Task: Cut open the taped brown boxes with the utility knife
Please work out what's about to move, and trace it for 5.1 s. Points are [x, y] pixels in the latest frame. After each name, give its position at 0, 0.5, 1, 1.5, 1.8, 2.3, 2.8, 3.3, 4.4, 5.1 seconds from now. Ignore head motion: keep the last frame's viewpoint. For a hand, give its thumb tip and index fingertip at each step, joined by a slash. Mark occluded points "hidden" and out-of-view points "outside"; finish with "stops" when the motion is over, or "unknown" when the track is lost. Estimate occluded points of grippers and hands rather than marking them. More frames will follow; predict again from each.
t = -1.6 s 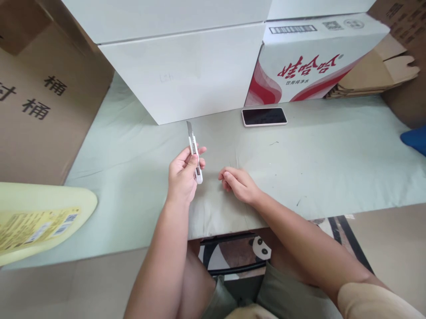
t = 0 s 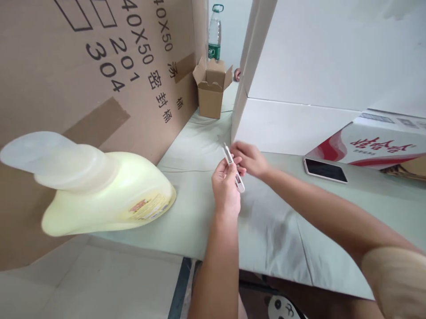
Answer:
white utility knife: [232, 166] [229, 165] [198, 176] [246, 167] [264, 172] [265, 166] [286, 188] [307, 194] [409, 245] [393, 239]
small taped brown cardboard box: [212, 91] [217, 110] [226, 141] [298, 195] [304, 195] [302, 202] [309, 219] [314, 225] [306, 213] [304, 212]
left hand: [235, 158]/[231, 158] [229, 159]/[229, 158] [219, 168]/[202, 179] [258, 162]/[249, 159] [284, 166]/[262, 164] [284, 170]/[273, 157] [297, 191]/[296, 185] [315, 202]/[305, 187] [310, 193]/[293, 169] [309, 190]/[297, 177]

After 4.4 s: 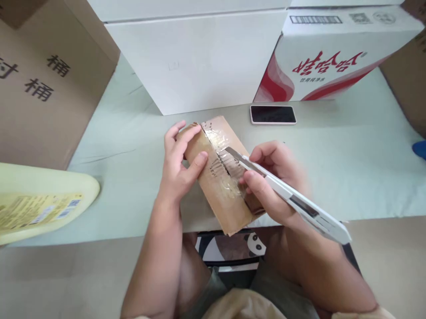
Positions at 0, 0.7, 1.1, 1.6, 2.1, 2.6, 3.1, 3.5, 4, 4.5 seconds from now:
white utility knife: [283, 191] [271, 188] [268, 182] [278, 177] [277, 177] [277, 178] [277, 181] [267, 187] [257, 185] [266, 190]
left hand: [207, 156]/[200, 130] [206, 153]/[208, 139] [209, 153]/[211, 148] [213, 162]/[221, 164] [212, 162]/[223, 165] [214, 162]/[221, 166] [221, 164]/[223, 166] [217, 167]/[210, 156] [213, 163]/[211, 164] [210, 163]/[209, 164]
right hand: [241, 173]/[250, 169] [238, 176]/[238, 171] [239, 171]/[238, 158] [242, 165]/[244, 152] [242, 166]/[243, 153] [242, 166]/[245, 153] [239, 168]/[241, 161] [235, 172]/[235, 165] [230, 174]/[231, 167] [235, 175]/[235, 172]

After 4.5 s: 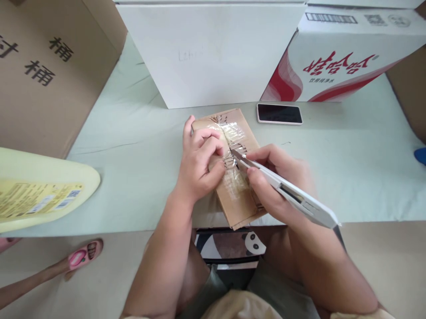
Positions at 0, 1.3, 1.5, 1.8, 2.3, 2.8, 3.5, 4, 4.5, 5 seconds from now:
white utility knife: [280, 186] [290, 190] [295, 192] [303, 197] [340, 205] [321, 204] [334, 209] [310, 211] [314, 214] [310, 214]
right hand: [246, 169]/[246, 167] [252, 177]/[251, 175] [255, 179]/[254, 180] [259, 182]/[258, 185] [285, 186]/[278, 191] [273, 185]/[273, 192] [279, 191]/[281, 203] [270, 187]/[272, 195] [271, 189]/[276, 198] [269, 190]/[275, 200]

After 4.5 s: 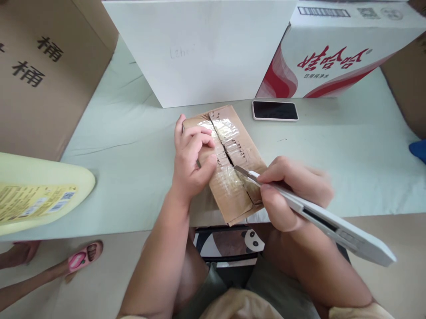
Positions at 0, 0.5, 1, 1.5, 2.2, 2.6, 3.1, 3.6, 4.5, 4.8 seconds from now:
white utility knife: [305, 209] [301, 210] [312, 214] [331, 218] [297, 152] [281, 153] [268, 157] [269, 151] [307, 153] [292, 158]
small taped brown cardboard box: [227, 165] [227, 164] [227, 165] [228, 165] [232, 164] [232, 164] [215, 163] [219, 145] [233, 137] [237, 157]
left hand: [213, 153]/[212, 152] [213, 152]/[212, 152] [212, 153]/[212, 153] [212, 153]/[212, 152] [214, 157]/[207, 134] [208, 154]/[191, 122] [188, 136]/[167, 115] [168, 127]/[185, 132] [192, 134]/[208, 139] [206, 147]/[208, 148]
right hand: [263, 186]/[268, 195] [261, 187]/[267, 197] [267, 192]/[274, 203] [271, 197]/[280, 209] [282, 141]/[281, 134] [266, 157]/[265, 143] [247, 169]/[252, 147] [252, 151]/[255, 140] [275, 174]/[292, 141] [270, 167]/[269, 146]

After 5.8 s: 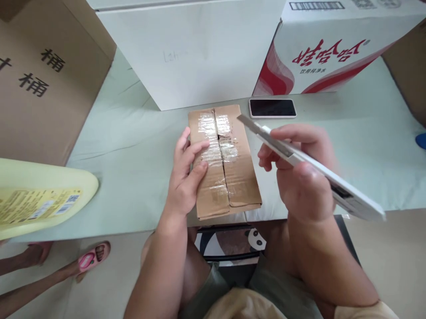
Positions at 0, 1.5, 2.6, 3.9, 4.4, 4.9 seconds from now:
white utility knife: [305, 165] [319, 204] [277, 170] [310, 197] [323, 193] [293, 206]
small taped brown cardboard box: [224, 162] [224, 161] [241, 184] stops
left hand: [209, 159]/[210, 147] [213, 169]/[211, 147] [227, 188]/[229, 169] [223, 181]/[228, 166] stops
right hand: [298, 166]/[267, 137] [252, 184]/[260, 205] [255, 163]/[247, 152] [272, 182]/[262, 184] [281, 168]/[273, 181] [255, 184]/[271, 198]

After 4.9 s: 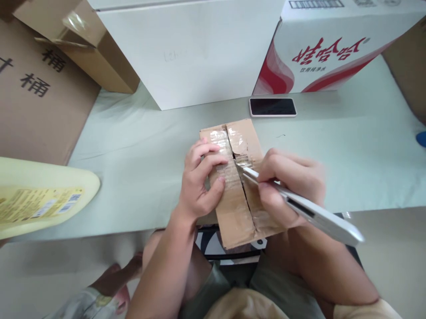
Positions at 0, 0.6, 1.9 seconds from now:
white utility knife: [294, 202] [356, 171] [274, 151]
small taped brown cardboard box: [240, 182] [230, 175] [218, 125]
left hand: [224, 177]/[228, 165] [202, 165]/[211, 157] [213, 170]/[192, 137]
right hand: [257, 181]/[272, 195] [334, 148]/[330, 160] [262, 131]/[257, 129]

